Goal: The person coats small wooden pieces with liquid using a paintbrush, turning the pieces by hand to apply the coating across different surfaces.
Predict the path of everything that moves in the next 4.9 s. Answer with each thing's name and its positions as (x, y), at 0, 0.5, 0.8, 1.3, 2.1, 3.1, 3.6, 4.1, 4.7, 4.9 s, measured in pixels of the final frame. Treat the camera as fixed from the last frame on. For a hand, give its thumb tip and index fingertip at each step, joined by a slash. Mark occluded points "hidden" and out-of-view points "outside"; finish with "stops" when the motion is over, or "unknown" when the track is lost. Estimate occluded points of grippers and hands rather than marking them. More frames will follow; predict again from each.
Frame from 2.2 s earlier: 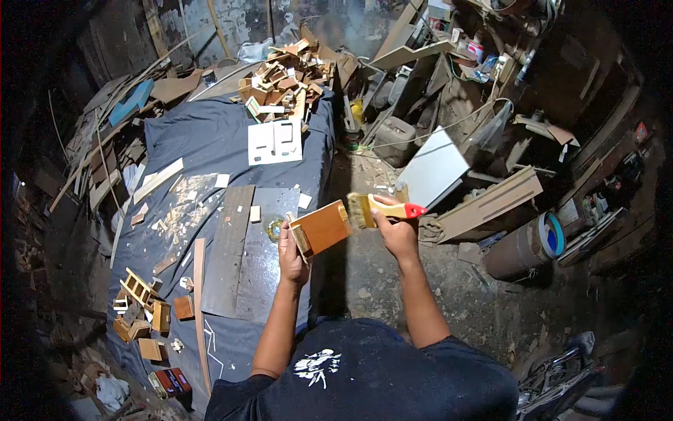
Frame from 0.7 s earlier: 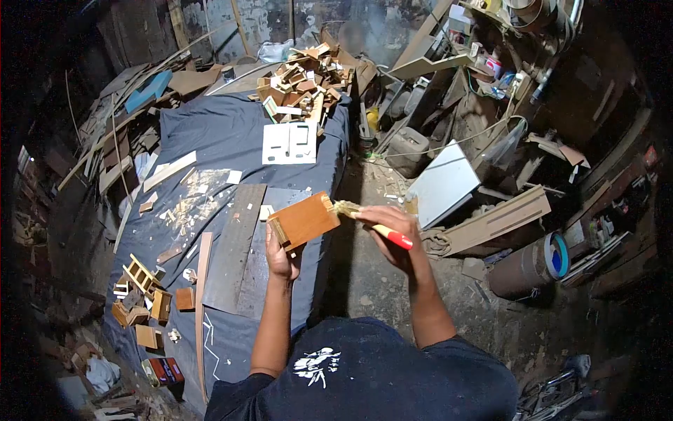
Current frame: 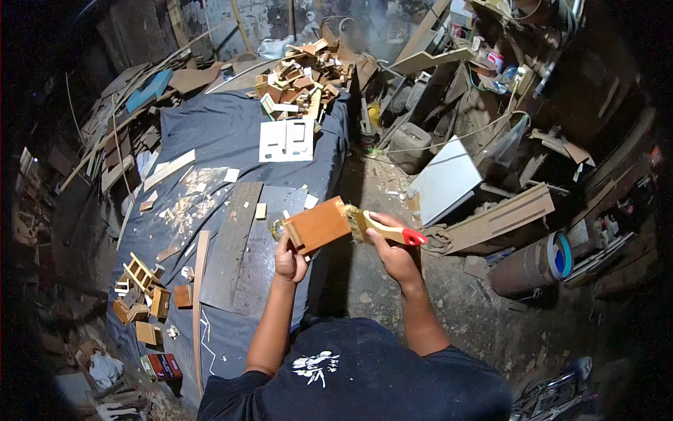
red-tipped paintbrush: (383, 228) (406, 236) (451, 238) (480, 234) (459, 244) (454, 256) (463, 248) (475, 233) (452, 257) (459, 233)
miniature wooden furniture piece with flat brown panel: (316, 225) (364, 233) (394, 231) (438, 226) (413, 257) (408, 264) (415, 272) (395, 270) (382, 259) (391, 262)
left hand: (285, 227)/(301, 214) (357, 230)/(357, 218) (390, 228)/(389, 217) (435, 222)/(433, 214) (403, 259)/(397, 248) (415, 278)/(394, 257) (412, 290)/(396, 271) (385, 295)/(377, 277) (370, 284)/(370, 270) (385, 286)/(370, 272)
right hand: (371, 230)/(372, 215) (398, 237)/(398, 223) (436, 240)/(437, 227) (473, 235)/(474, 223) (456, 247)/(449, 237) (448, 262)/(440, 252) (456, 254)/(452, 243) (468, 235)/(465, 224) (447, 259)/(446, 248) (449, 239)/(448, 229)

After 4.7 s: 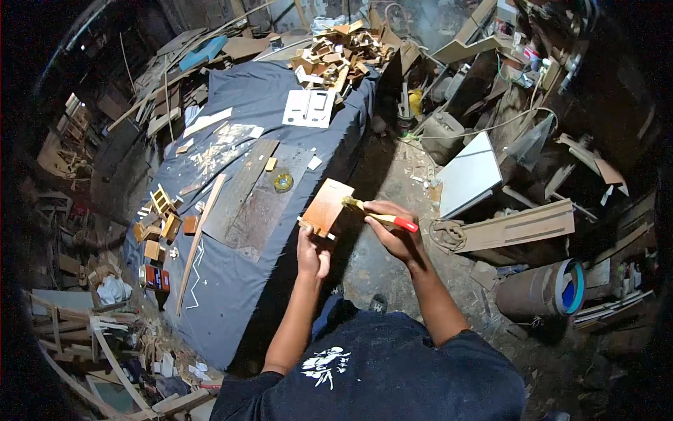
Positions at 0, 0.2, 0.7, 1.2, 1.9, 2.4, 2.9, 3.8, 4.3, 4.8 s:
red-tipped paintbrush: (379, 216) (399, 195) (398, 200) (390, 204) (334, 212) (313, 197) (288, 201) (286, 203) (307, 170) (340, 156)
miniature wooden furniture piece with flat brown panel: (326, 208) (329, 210) (318, 211) (325, 208) (297, 220) (270, 254) (259, 238) (253, 231) (252, 222) (252, 222)
left hand: (307, 226)/(314, 216) (315, 229)/(309, 215) (297, 226)/(311, 218) (301, 224)/(318, 216) (275, 238)/(290, 228) (270, 267)/(256, 260) (257, 258)/(256, 243) (251, 245)/(234, 229) (274, 197)/(258, 180) (289, 183)/(276, 165)
right hand: (373, 216)/(372, 203) (385, 199)/(385, 188) (393, 205)/(393, 193) (386, 208)/(382, 195) (333, 216)/(322, 206) (309, 203)/(304, 192) (285, 207)/(282, 200) (281, 206)/(283, 199) (301, 174)/(306, 167) (334, 158)/(340, 153)

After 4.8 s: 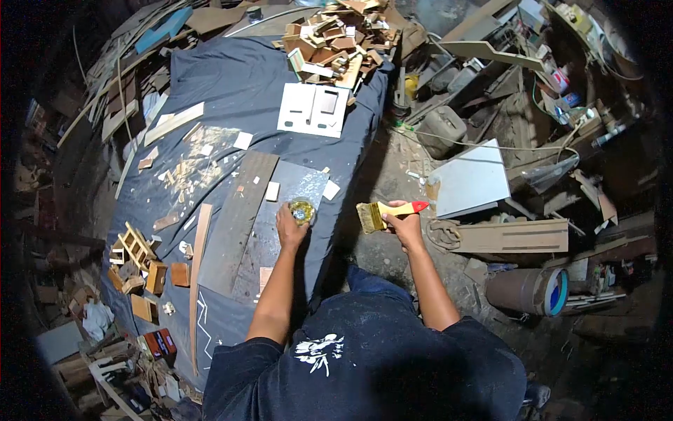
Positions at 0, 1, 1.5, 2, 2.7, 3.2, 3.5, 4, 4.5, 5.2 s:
red-tipped paintbrush: (390, 212) (427, 221) (432, 223) (429, 221) (441, 225) (469, 217) (454, 212) (405, 199) (350, 224) (313, 278)
small clear cup of varnish: (301, 212) (407, 221) (416, 227) (412, 225) (409, 216) (390, 207) (340, 210) (284, 227) stops
left hand: (306, 224)/(288, 202) (401, 236)/(426, 205) (409, 243)/(439, 214) (408, 241)/(433, 213) (406, 237)/(425, 204) (390, 227)/(391, 192) (347, 227)/(330, 200) (292, 235)/(262, 221) (255, 289)/(229, 292) (284, 305)/(248, 297)
right hand: (383, 215)/(388, 206) (431, 230)/(438, 216) (444, 235)/(442, 221) (443, 231)/(435, 217) (454, 233)/(455, 221) (465, 227)/(470, 215) (449, 221)/(453, 209) (402, 207)/(404, 195) (344, 230)/(346, 216) (311, 283)/(312, 270)

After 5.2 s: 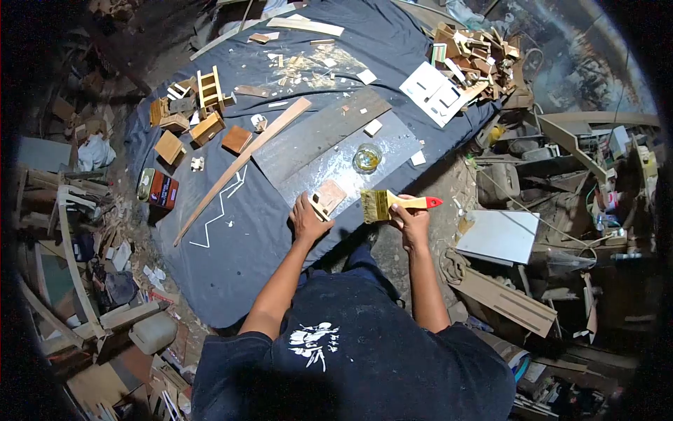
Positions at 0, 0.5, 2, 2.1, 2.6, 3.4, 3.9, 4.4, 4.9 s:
red-tipped paintbrush: (397, 203) (429, 214) (431, 386) (432, 388) (443, 403) (455, 403) (458, 414) (454, 418) (457, 420)
miniature wooden furniture piece with flat brown panel: (327, 199) (375, 215) (422, 371) (422, 372) (439, 374) (447, 383) (450, 389) (454, 393) (453, 398)
left hand: (332, 221)/(304, 193) (371, 240)/(359, 197) (403, 369)/(431, 355) (404, 368)/(432, 358) (418, 370)/(448, 361) (426, 382)/(456, 373) (428, 388)/(459, 382) (433, 392)/(463, 384) (432, 394)/(462, 388)
right hand: (394, 206)/(399, 197) (428, 215)/(433, 209) (432, 387)/(435, 385) (432, 389)/(436, 387) (442, 400)/(447, 399) (451, 402)/(457, 402) (455, 413)/(460, 412) (455, 415)/(461, 416) (454, 419)/(460, 419)

